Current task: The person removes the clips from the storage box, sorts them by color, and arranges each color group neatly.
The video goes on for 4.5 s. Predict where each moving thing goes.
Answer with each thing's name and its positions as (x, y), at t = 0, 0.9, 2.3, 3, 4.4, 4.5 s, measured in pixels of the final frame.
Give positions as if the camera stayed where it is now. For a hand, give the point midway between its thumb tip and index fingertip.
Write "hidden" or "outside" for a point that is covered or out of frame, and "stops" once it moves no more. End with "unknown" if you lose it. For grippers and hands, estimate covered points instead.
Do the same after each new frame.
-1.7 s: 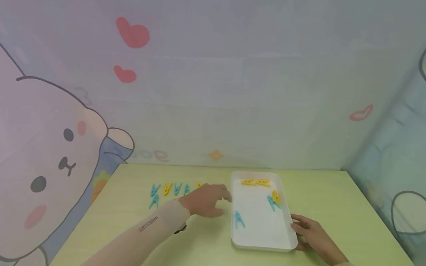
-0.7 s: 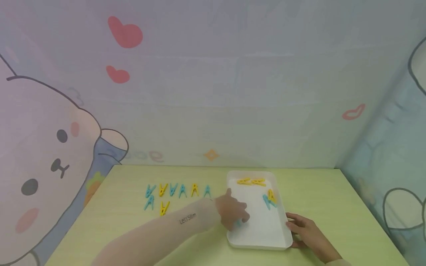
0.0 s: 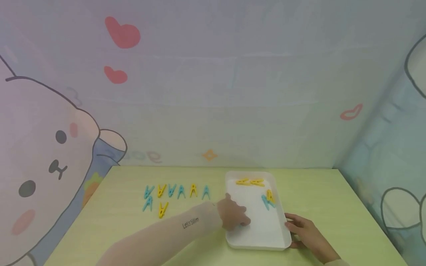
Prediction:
blue clothespin: (242, 224) (247, 206) (193, 200) hidden hidden hidden
left hand: (235, 219) (249, 204) (198, 197) (183, 209) (219, 187) (224, 186)

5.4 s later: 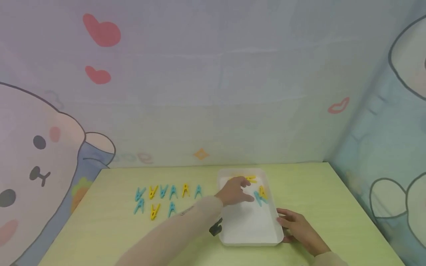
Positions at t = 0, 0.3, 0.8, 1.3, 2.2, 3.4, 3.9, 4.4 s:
blue clothespin: (259, 198) (259, 198) (263, 200) (265, 202) (258, 202) (217, 182) (199, 194) (189, 205)
left hand: (248, 189) (254, 193) (261, 197) (261, 199) (256, 200) (217, 182) (203, 192) (191, 205)

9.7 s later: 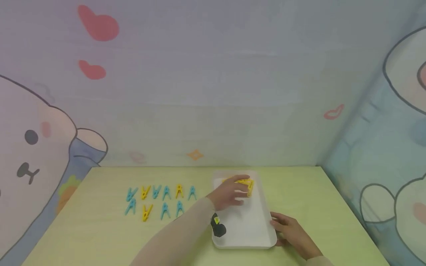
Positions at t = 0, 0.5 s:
yellow clothespin: (250, 188) (230, 184)
left hand: (245, 180) (228, 178)

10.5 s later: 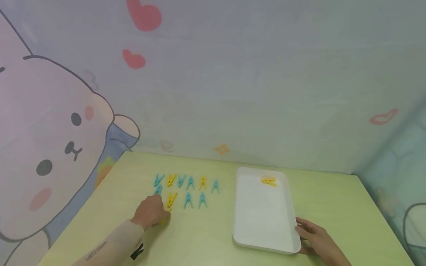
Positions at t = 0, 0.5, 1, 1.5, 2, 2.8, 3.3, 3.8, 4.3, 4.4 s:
left hand: (165, 207) (174, 196) (210, 184) (243, 175) (264, 175) (267, 177) (267, 182) (265, 182) stops

